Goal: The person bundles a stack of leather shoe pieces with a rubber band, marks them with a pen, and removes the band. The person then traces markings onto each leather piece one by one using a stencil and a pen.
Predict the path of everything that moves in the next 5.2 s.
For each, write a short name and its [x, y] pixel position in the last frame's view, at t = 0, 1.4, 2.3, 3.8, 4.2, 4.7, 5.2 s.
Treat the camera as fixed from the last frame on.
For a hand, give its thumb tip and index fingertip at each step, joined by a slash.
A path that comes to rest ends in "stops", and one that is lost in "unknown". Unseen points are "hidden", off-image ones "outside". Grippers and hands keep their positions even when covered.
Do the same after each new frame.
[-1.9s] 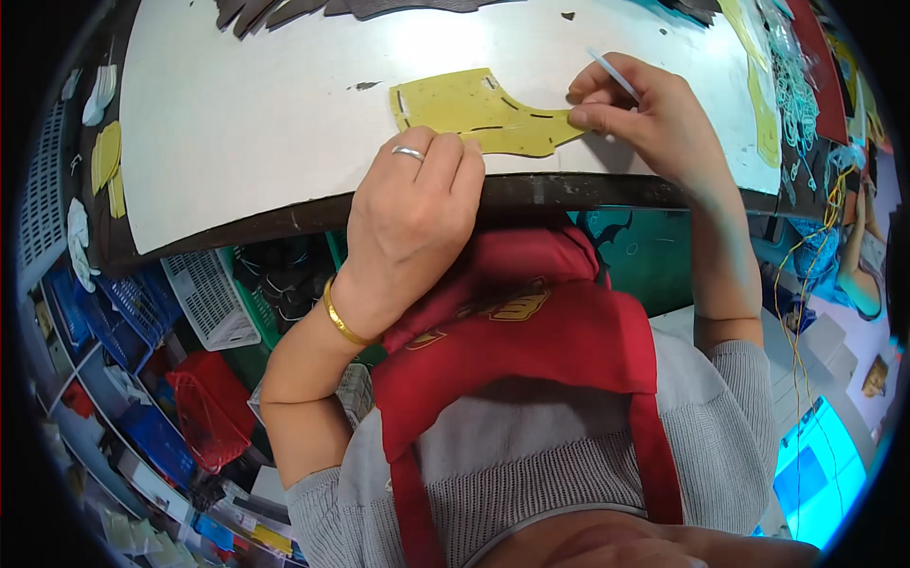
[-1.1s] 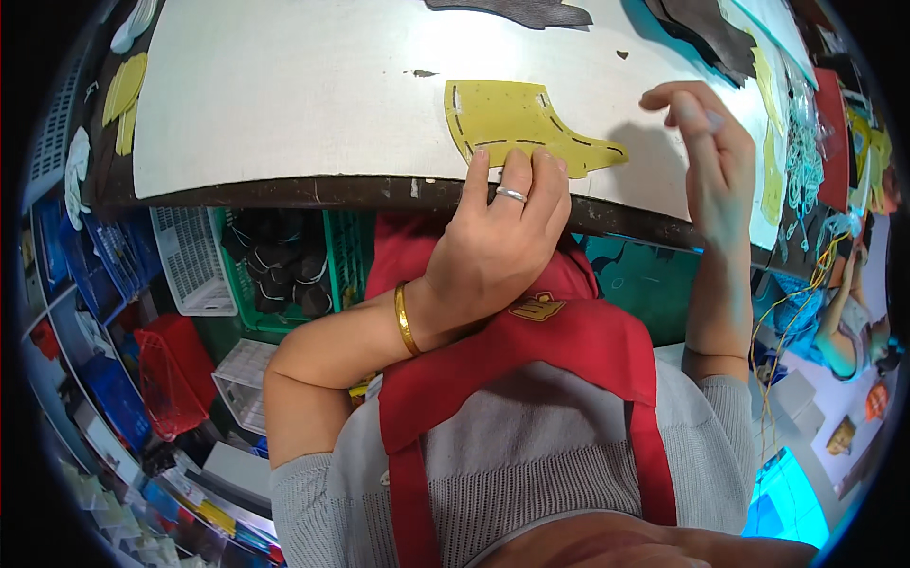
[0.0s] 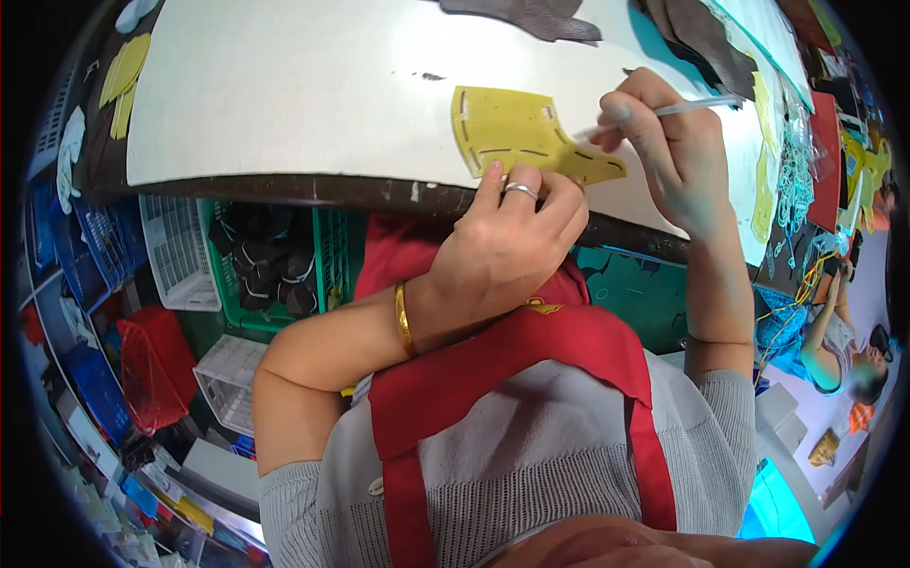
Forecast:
yellow slotted stencil: [518, 133] [734, 57] [546, 141] [545, 145] [540, 142] [539, 137] [754, 35]
thin silver marking pen: [665, 111] [808, 134] [670, 149] [664, 122] [686, 184] [594, 146] [804, 123]
brown leather shoe piece: hidden [579, 136] hidden hidden hidden hidden [737, 43]
left hand: [553, 223]/[564, 181] [521, 162]/[546, 135] [512, 195]/[553, 168] [572, 225]/[593, 186] [567, 220]/[600, 187] [552, 199]/[579, 174] outside
right hand: [585, 116]/[589, 116] [760, 87]/[751, 76] [631, 169]/[629, 157] [617, 115]/[611, 121] [641, 167]/[658, 173] [613, 157]/[614, 142] [780, 95]/[770, 93]

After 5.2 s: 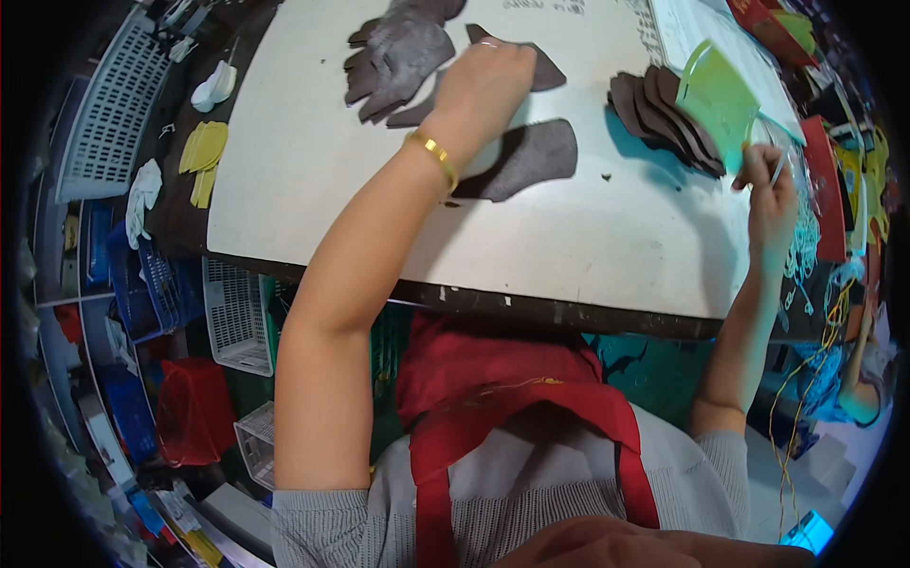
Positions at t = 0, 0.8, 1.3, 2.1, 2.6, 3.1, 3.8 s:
yellow slotted stencil: [718, 99] [670, 148] [605, 295] [559, 249] [558, 248] [558, 248] [497, 239]
thin silver marking pen: [778, 168] [733, 216] [672, 271] [617, 215] [616, 206] [628, 204] [531, 203]
brown leather shoe piece: [532, 65] [516, 147] [546, 256] [550, 225] hidden hidden hidden
left hand: [517, 81]/[522, 71] [513, 195]/[527, 165] [589, 295]/[609, 259] [553, 338]/[545, 275] [527, 287]/[538, 261] [537, 296]/[564, 265] [557, 316]/[574, 274]
right hand: [751, 150]/[743, 151] [696, 199]/[684, 199] [632, 273]/[617, 254] [587, 231]/[583, 210] [596, 226]/[597, 205] [602, 235]/[616, 220] [488, 222]/[496, 213]

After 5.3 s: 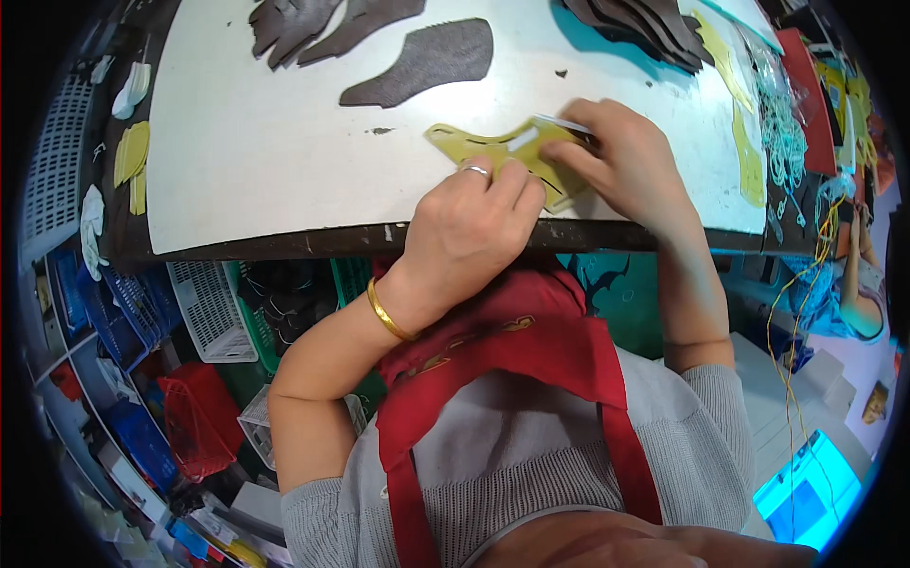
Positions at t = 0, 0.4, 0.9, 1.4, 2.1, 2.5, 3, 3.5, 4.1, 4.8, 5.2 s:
yellow slotted stencil: [523, 159] [609, 122] [518, 157] [521, 152] [442, 159] [504, 154] [522, 151] [616, 108] [518, 150] [518, 150] [507, 156]
thin silver marking pen: [566, 126] [697, 115] [569, 104] [597, 101] [484, 111] [577, 151] [618, 206] [700, 98] [581, 101] [599, 94] [568, 83]
brown leather shoe piece: [429, 61] [521, 153] hidden hidden hidden hidden hidden [652, 159] [666, 99] stops
left hand: [502, 199]/[519, 169] [523, 242]/[530, 191] [518, 249]/[500, 188] [495, 208]/[519, 173] [527, 225]/[531, 184] [519, 225]/[532, 181] [515, 218]/[531, 180] [461, 105]/[458, 83] [514, 248]/[498, 185] [478, 207]/[504, 170] [520, 222]/[522, 179]
right hand: [565, 136]/[575, 129] [659, 112]/[647, 105] [544, 124]/[545, 117] [569, 137]/[579, 113] [443, 134]/[466, 122] [537, 156]/[557, 148] [570, 171]/[586, 178] [658, 109]/[655, 104] [550, 112]/[546, 103] [568, 121]/[570, 96] [519, 96]/[524, 102]

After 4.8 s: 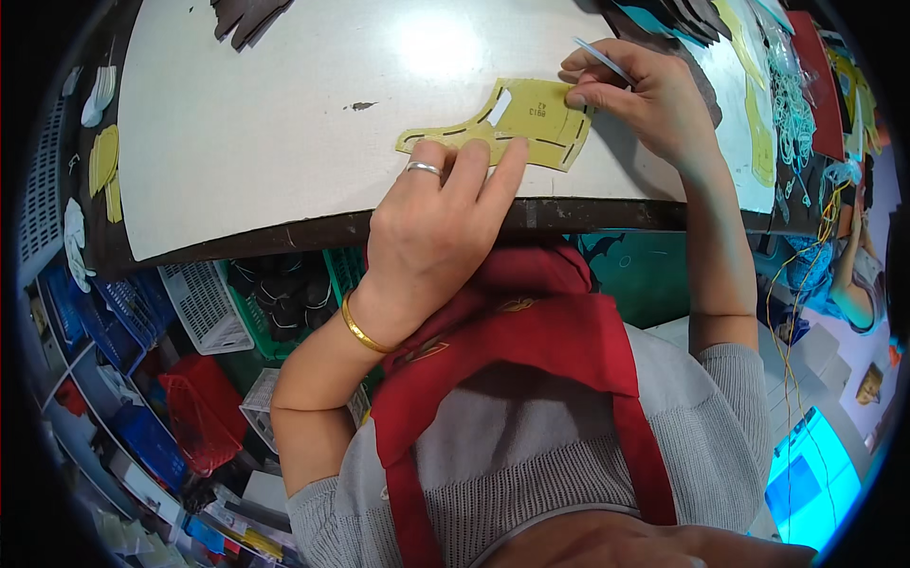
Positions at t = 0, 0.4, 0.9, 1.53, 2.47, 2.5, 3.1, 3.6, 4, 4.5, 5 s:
yellow slotted stencil: [515, 124] [503, 131] [505, 130] [510, 124] [560, 103] [554, 115] [519, 147] [512, 148] [503, 152] [512, 145] [515, 143]
thin silver marking pen: [604, 62] [575, 50] [591, 59] [640, 163] [674, 76] [662, 77] [605, 102] [617, 107] [537, 89] [608, 111] [656, 137]
left hand: [472, 189]/[500, 147] [519, 204]/[520, 157] [519, 206]/[529, 158] [522, 201]/[527, 161] [479, 211]/[484, 173] [484, 220]/[489, 180] [495, 221]/[491, 176] [493, 211]/[508, 169] [508, 222]/[514, 175] [511, 219]/[514, 173] [512, 213]/[539, 169]
right hand: [570, 91]/[571, 64] [518, 65]/[522, 71] [514, 85]/[541, 71] [581, 152]/[595, 154] [638, 61]/[624, 54] [618, 68]/[606, 61] [566, 110]/[567, 92] [582, 122]/[587, 111] [483, 93]/[490, 99] [525, 126]/[554, 114] [600, 128]/[615, 137]

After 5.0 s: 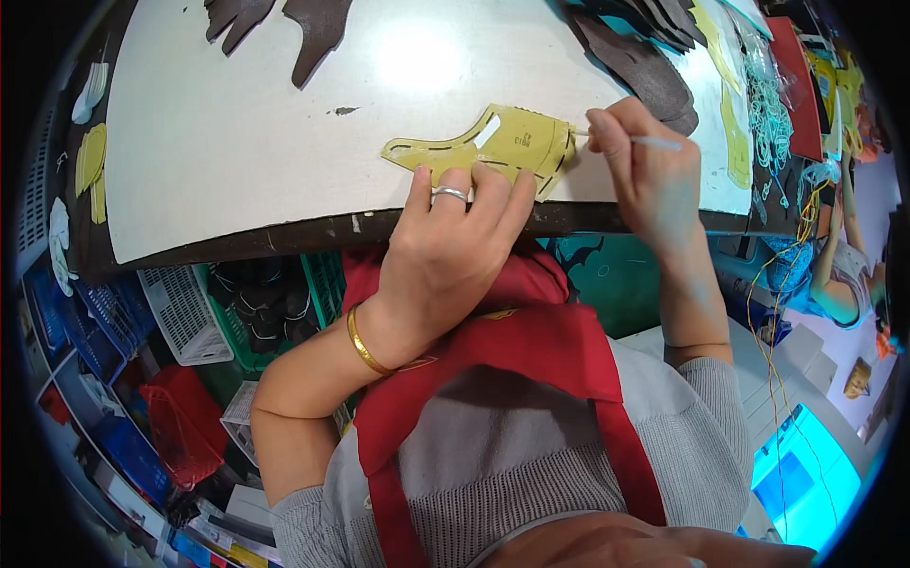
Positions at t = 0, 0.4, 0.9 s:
yellow slotted stencil: [495, 148] [494, 148] [636, 67]
thin silver marking pen: [633, 139] [547, 106] [731, 99]
brown leather shoe piece: [318, 28] [318, 28] [444, 92]
left hand: [491, 217]/[518, 172] [484, 203]/[504, 171] [458, 160]/[451, 124]
right hand: [578, 131]/[592, 141] [549, 109]/[556, 95] [694, 77]/[677, 67]

